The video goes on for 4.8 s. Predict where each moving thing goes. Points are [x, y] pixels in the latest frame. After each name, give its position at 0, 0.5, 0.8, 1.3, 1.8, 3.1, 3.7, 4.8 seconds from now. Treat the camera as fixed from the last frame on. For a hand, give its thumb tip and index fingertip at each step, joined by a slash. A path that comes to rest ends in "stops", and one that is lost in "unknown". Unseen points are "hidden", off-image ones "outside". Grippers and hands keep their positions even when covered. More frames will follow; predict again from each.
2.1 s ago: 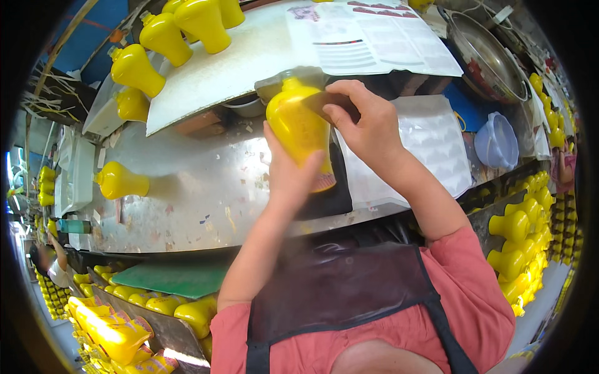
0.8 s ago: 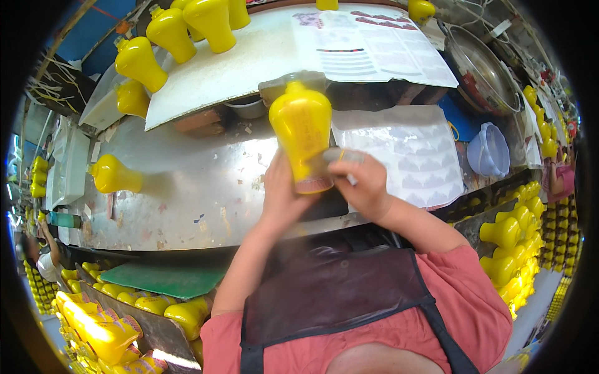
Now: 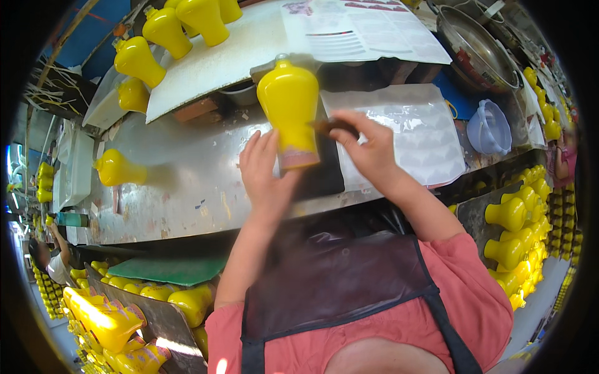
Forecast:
yellow vase-shaped bottle with patterned base: [291, 110] [294, 113] [292, 118] [291, 126] [295, 130] [303, 125] [290, 113] [290, 113]
flat brown scraper: [332, 127] [335, 165] [371, 124] [381, 49] [324, 37] [328, 22] [404, 93] [339, 121]
purple flower decal: [298, 8] [298, 8] [298, 8] [298, 8] [298, 8] [304, 12] [335, 117] [304, 114]
left hand: [299, 163]/[276, 127] [296, 144]/[253, 110] [290, 116]/[259, 97] [286, 134]/[262, 107] [289, 141]/[266, 113] [298, 135]/[271, 111] [310, 93]/[319, 75] [298, 135]/[281, 140]
right hand: [337, 131]/[334, 113] [316, 126]/[318, 99] [351, 90]/[350, 97] [368, 23]/[370, 23] [308, 23]/[309, 22] [309, 7]/[309, 7] [336, 73]/[325, 70] [298, 96]/[295, 90]

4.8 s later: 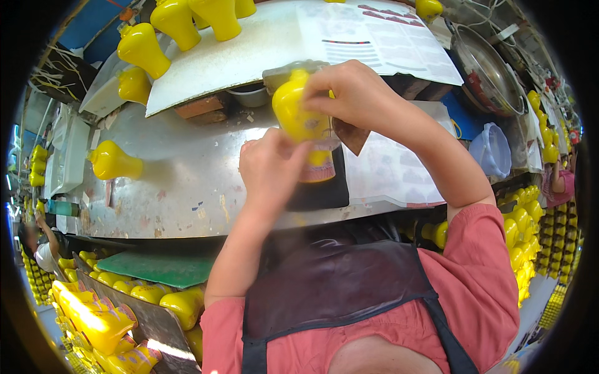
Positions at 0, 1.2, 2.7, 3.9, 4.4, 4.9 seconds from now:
flat brown scraper: [352, 136] [344, 146] [340, 162] [349, 159] [349, 178] [347, 179]
purple flower decal: [315, 124] [311, 120] [308, 117] stops
left hand: [307, 145]/[289, 148] [282, 134]/[270, 109] [316, 136]/[291, 90] [307, 136]/[268, 91] [303, 141]/[261, 105] [299, 139]/[262, 105]
right hand: [312, 105]/[310, 99] [314, 104]/[305, 81] [316, 121]/[326, 83] [320, 112]/[323, 80] [321, 139]/[331, 95] [320, 137]/[332, 96]

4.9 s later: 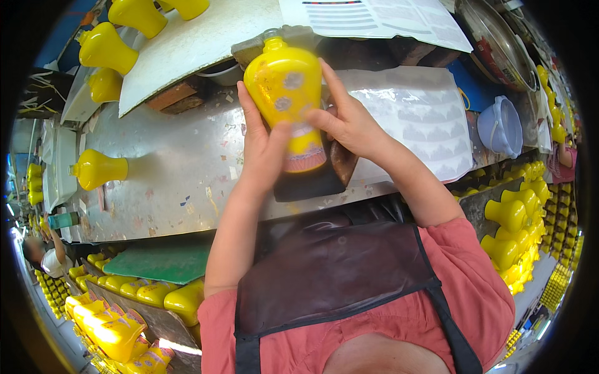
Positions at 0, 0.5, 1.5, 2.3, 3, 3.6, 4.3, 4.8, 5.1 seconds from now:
flat brown scraper: [343, 161] [344, 150] [345, 156] [336, 129] [339, 120] [333, 126] [334, 123] [339, 125] [340, 124]
purple flower decal: [287, 93] [301, 92] [304, 95] [300, 100] [301, 97] stops
left hand: [282, 119]/[237, 85] [270, 116]/[233, 82] [296, 117]/[241, 81] [294, 112]/[247, 67] [305, 110]/[254, 64] [272, 71]/[269, 60] [271, 76]/[270, 59] [277, 67]/[274, 57] [272, 66]/[274, 57]
right hand: [307, 116]/[319, 65] [314, 105]/[322, 55] [313, 121]/[322, 57] [302, 86]/[285, 59] [304, 93]/[276, 60] [303, 101]/[279, 65] [304, 102]/[279, 67] [305, 104]/[281, 54] [304, 103]/[281, 53]

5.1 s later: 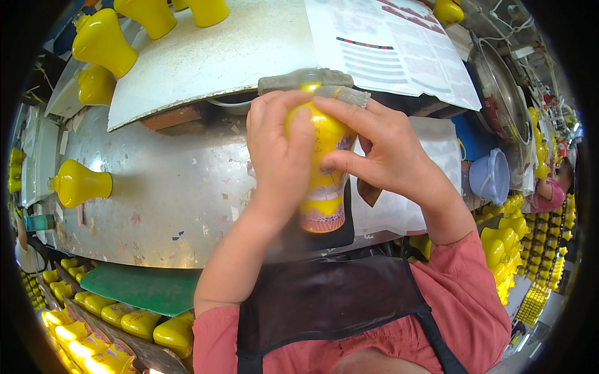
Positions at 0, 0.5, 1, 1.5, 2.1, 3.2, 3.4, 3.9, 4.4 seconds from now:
flat brown scraper: [369, 192] [367, 190] [377, 183] [376, 185] [363, 213] [338, 88] [328, 192] [341, 194] [345, 207]
purple flower decal: [335, 151] [336, 149] [339, 148] [337, 150] [321, 145] [335, 149] [334, 149] [310, 143] [305, 141]
left hand: [304, 113]/[304, 100] [305, 112]/[305, 99] [329, 145]/[296, 97] [325, 137]/[291, 93] [324, 171]/[270, 116] [322, 169]/[275, 116] [293, 143]/[262, 105] [287, 133]/[266, 104] [315, 167]/[275, 114]
right hand: [332, 161]/[318, 102] [330, 160]/[320, 107] [336, 161]/[320, 104] [338, 162]/[322, 108] [333, 177]/[347, 107] [339, 88]/[332, 70] [335, 205]/[330, 206] [351, 213]/[347, 214] [329, 170]/[339, 119]

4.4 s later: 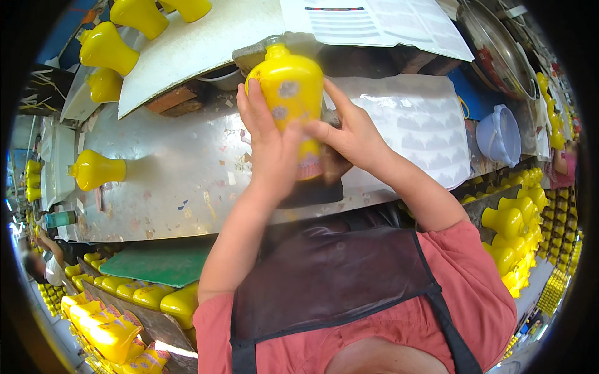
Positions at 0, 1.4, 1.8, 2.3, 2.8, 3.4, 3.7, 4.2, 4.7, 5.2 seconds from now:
flat brown scraper: [333, 163] [288, 97] [308, 166] [321, 91] [312, 82] [308, 139] [298, 156] [275, 172] [277, 112] [280, 50]
purple flower decal: [284, 101] [288, 108] [282, 105] [279, 104] [298, 99] [317, 96] [318, 94] [318, 96] [312, 98] [308, 104]
left hand: [297, 124]/[250, 78] [308, 124]/[243, 86] [249, 88]/[273, 74] [240, 89]/[273, 73] [242, 95]/[272, 77] [282, 126]/[252, 94] [274, 133]/[256, 99] [255, 124]/[257, 97] [254, 87]/[254, 70] [285, 84]/[266, 66]
right hand: [311, 125]/[319, 80] [312, 87]/[295, 70] [328, 161]/[315, 160] [331, 107]/[323, 92] [326, 97]/[318, 78] [333, 151]/[316, 146] [321, 169]/[304, 159] [299, 194]/[286, 182] [303, 138]/[274, 124] [287, 41]/[276, 27]

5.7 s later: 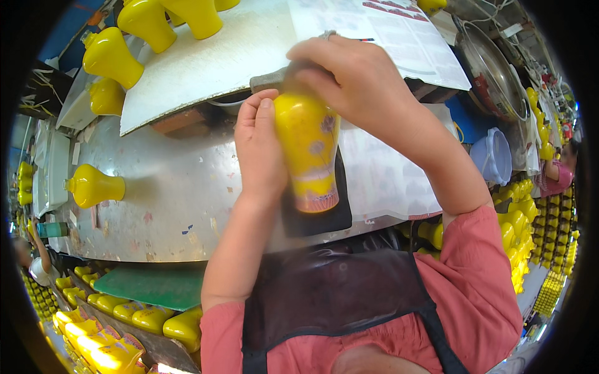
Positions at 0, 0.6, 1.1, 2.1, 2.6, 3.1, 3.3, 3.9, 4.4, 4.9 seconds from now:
flat brown scraper: [303, 79] [319, 184] [335, 126] [340, 122] [329, 80] [296, 89] [291, 88] [314, 128] [331, 159] [347, 135]
purple flower decal: [322, 136] [307, 135] [292, 136] [294, 136] [310, 134] [318, 135] [317, 134] [315, 133] [297, 132] [293, 133]
left hand: [266, 100]/[277, 93] [255, 102]/[280, 89] [264, 116]/[258, 97] [313, 148]/[254, 111] [329, 155]/[262, 107] [331, 155]/[266, 107] [331, 154]/[264, 107] [266, 114]/[267, 98] [261, 109]/[270, 93] [256, 113]/[270, 96]
right hand: [314, 76]/[305, 63] [334, 175]/[320, 172] [353, 145]/[347, 137] [337, 127]/[344, 108] [327, 85]/[328, 65] [298, 75]/[293, 67] [291, 70]/[292, 63] [328, 200]/[314, 201] [341, 165]/[340, 158] [350, 139]/[353, 128]

